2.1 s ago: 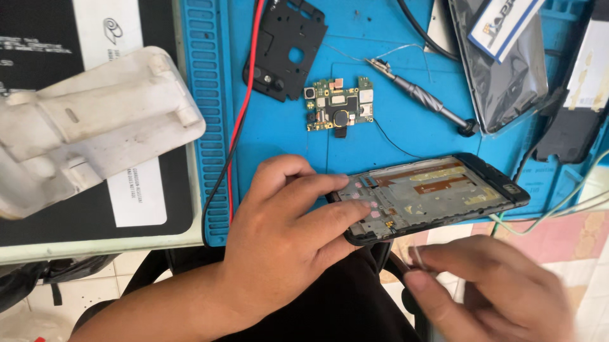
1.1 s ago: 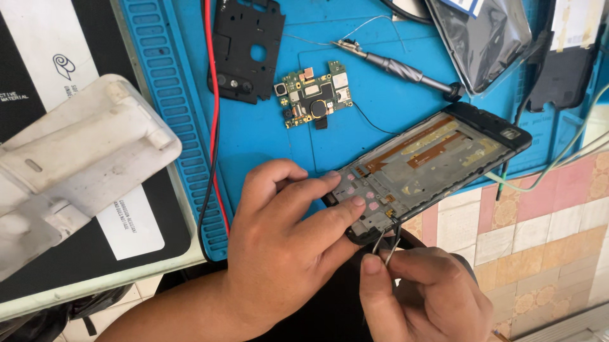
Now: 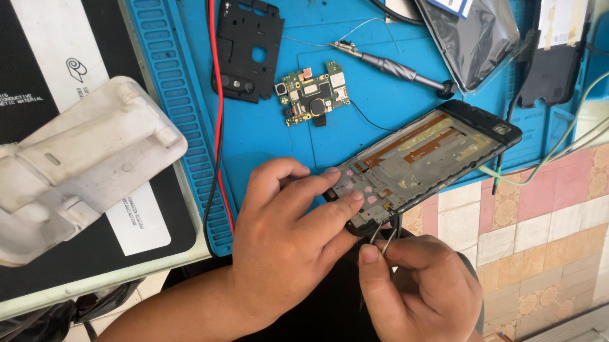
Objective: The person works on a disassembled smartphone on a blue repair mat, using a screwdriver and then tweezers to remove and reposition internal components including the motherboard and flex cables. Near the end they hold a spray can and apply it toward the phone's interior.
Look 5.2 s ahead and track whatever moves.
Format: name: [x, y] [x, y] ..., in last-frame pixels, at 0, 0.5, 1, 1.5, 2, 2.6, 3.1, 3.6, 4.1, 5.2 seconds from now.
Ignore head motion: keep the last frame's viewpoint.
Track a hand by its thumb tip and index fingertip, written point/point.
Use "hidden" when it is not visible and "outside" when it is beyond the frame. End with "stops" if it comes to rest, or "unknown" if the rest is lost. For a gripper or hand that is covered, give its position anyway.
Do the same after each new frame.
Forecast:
disassembled smartphone frame: [422, 167] [418, 175] [429, 176] [435, 189] [410, 191] [409, 189] [411, 188] [411, 188] [414, 185] [432, 180]
curved metal tweezers: [381, 247] [445, 228] [514, 208] [476, 282] [448, 288] [444, 287] [444, 287] [437, 288] hidden [454, 217]
left hand: [352, 233]/[358, 191] [355, 223]/[344, 188] [415, 220]/[419, 181] [411, 228]/[422, 208] [402, 234]/[404, 213] [407, 233]/[404, 213] [411, 234]/[406, 215] [406, 230]/[397, 216] [401, 229]/[395, 214] [417, 223]/[408, 196]
right hand: [370, 249]/[394, 252] [483, 220]/[501, 196] [454, 193]/[486, 171] [420, 237]/[449, 234] [397, 237]/[419, 234] [398, 235]/[417, 234] [400, 236]/[415, 234] [397, 242]/[409, 236] [417, 267]/[424, 233] [472, 229]/[455, 202]

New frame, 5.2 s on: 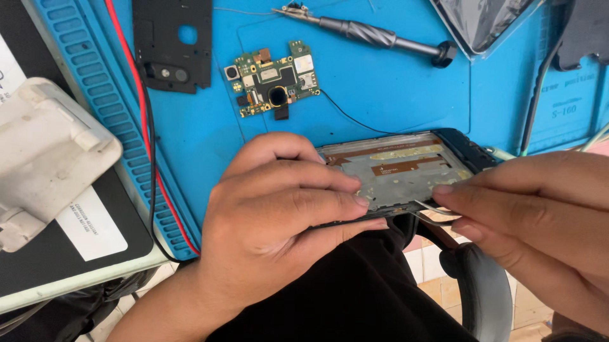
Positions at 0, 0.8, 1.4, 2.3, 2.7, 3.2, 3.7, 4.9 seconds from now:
disassembled smartphone frame: [392, 178] [388, 176] [390, 177] [397, 175] [397, 175] [401, 169] stops
curved metal tweezers: [442, 217] [434, 214] [424, 214] [426, 209] [433, 198] [436, 220] [424, 216] [416, 219]
right hand: [463, 232]/[444, 198] [457, 228]/[439, 196] [446, 235]/[431, 207] [459, 248]/[435, 194] [469, 215]/[433, 181] [459, 222]/[463, 205] [434, 221]/[443, 202] [423, 208]/[431, 189]

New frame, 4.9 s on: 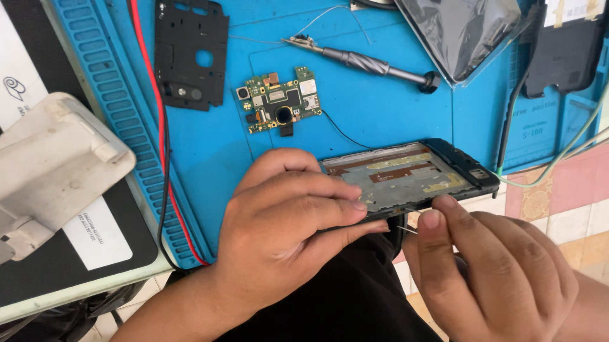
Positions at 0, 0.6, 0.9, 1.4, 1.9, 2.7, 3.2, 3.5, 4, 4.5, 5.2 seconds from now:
curved metal tweezers: [411, 229] [415, 229] [418, 225] [430, 218] [425, 225] [413, 221] [413, 216] [412, 214] [412, 211] [405, 215] [391, 219]
right hand: [417, 219]/[424, 201] [422, 233]/[430, 219] [428, 232]/[438, 220] [441, 220]/[439, 202] [443, 234]/[445, 217] [441, 222]/[429, 205] [438, 234]/[432, 210] [432, 238]/[432, 223] [431, 217]/[430, 208] [413, 222]/[418, 207] [395, 226]/[409, 208]

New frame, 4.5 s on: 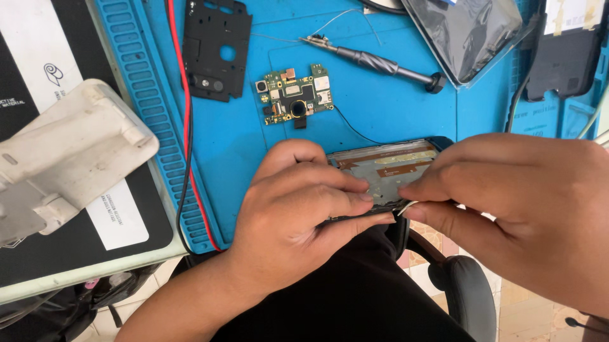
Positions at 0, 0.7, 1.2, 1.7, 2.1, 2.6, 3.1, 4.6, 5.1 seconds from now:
disassembled smartphone frame: [396, 178] [395, 177] [386, 175] [383, 175] [380, 174] [381, 174] [380, 175] [368, 180] [363, 178]
curved metal tweezers: [409, 205] [395, 207] [381, 208] [374, 207] [373, 210] [375, 207] [376, 220] hidden [400, 238]
left hand: [382, 226]/[360, 203] [381, 226]/[361, 203] [377, 223]/[352, 203] [380, 222]/[359, 204] [381, 221]/[347, 207] [378, 222]/[340, 213] [372, 225]/[340, 210] [328, 235]/[339, 211] [325, 233]/[332, 218]
right hand: [416, 211]/[421, 198] [399, 214]/[413, 198] [389, 212]/[399, 194] [388, 214]/[395, 195] [388, 215]/[390, 197] [390, 211]/[396, 194] [402, 229]/[386, 201] [370, 230]/[362, 219] [376, 231]/[379, 206]

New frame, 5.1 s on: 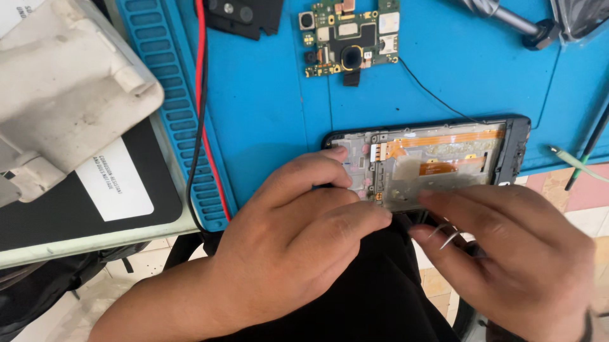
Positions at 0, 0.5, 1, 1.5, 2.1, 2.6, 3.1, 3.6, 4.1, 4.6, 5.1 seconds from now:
curved metal tweezers: [448, 235] [410, 234] [409, 232] [419, 241] [413, 237] [412, 231] [409, 240] [394, 254] [399, 258] [414, 262] [412, 262]
left hand: [363, 225]/[381, 213] [368, 230]/[362, 231] [365, 229]/[360, 235] [366, 238]/[360, 235] [370, 229]/[360, 233] [367, 232]/[358, 236] [366, 234]/[355, 240] [365, 240]/[359, 231] [360, 220]/[366, 214] [367, 214]/[371, 205] [366, 225]/[374, 204]
right hand: [416, 222]/[427, 194] [401, 219]/[402, 203] [404, 217]/[403, 201] [402, 227]/[406, 205] [402, 222]/[404, 199] [410, 218]/[405, 198] [402, 226]/[404, 208] [381, 228]/[381, 211] [384, 221]/[389, 208] [390, 214]/[399, 203] [392, 224]/[400, 213]

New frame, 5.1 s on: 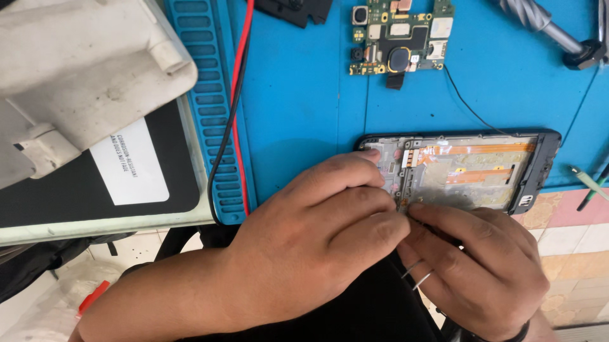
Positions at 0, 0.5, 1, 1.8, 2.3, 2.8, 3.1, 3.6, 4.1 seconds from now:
curved metal tweezers: [420, 274] [434, 216] [440, 231] [417, 235] [413, 231] [411, 233] [410, 231] stops
left hand: [385, 235]/[397, 215] [380, 249]/[381, 230] [389, 234]/[391, 216] [386, 234]/[393, 216] [384, 230]/[394, 215] [382, 229]/[389, 215] [382, 230]/[390, 215] [383, 225]/[390, 213] [383, 226]/[390, 210]
right hand: [402, 233]/[413, 224] [451, 227]/[451, 196] [449, 246]/[464, 227] [422, 243]/[436, 226] [421, 241]/[427, 219] [417, 242]/[425, 222] [417, 241]/[419, 220] stops

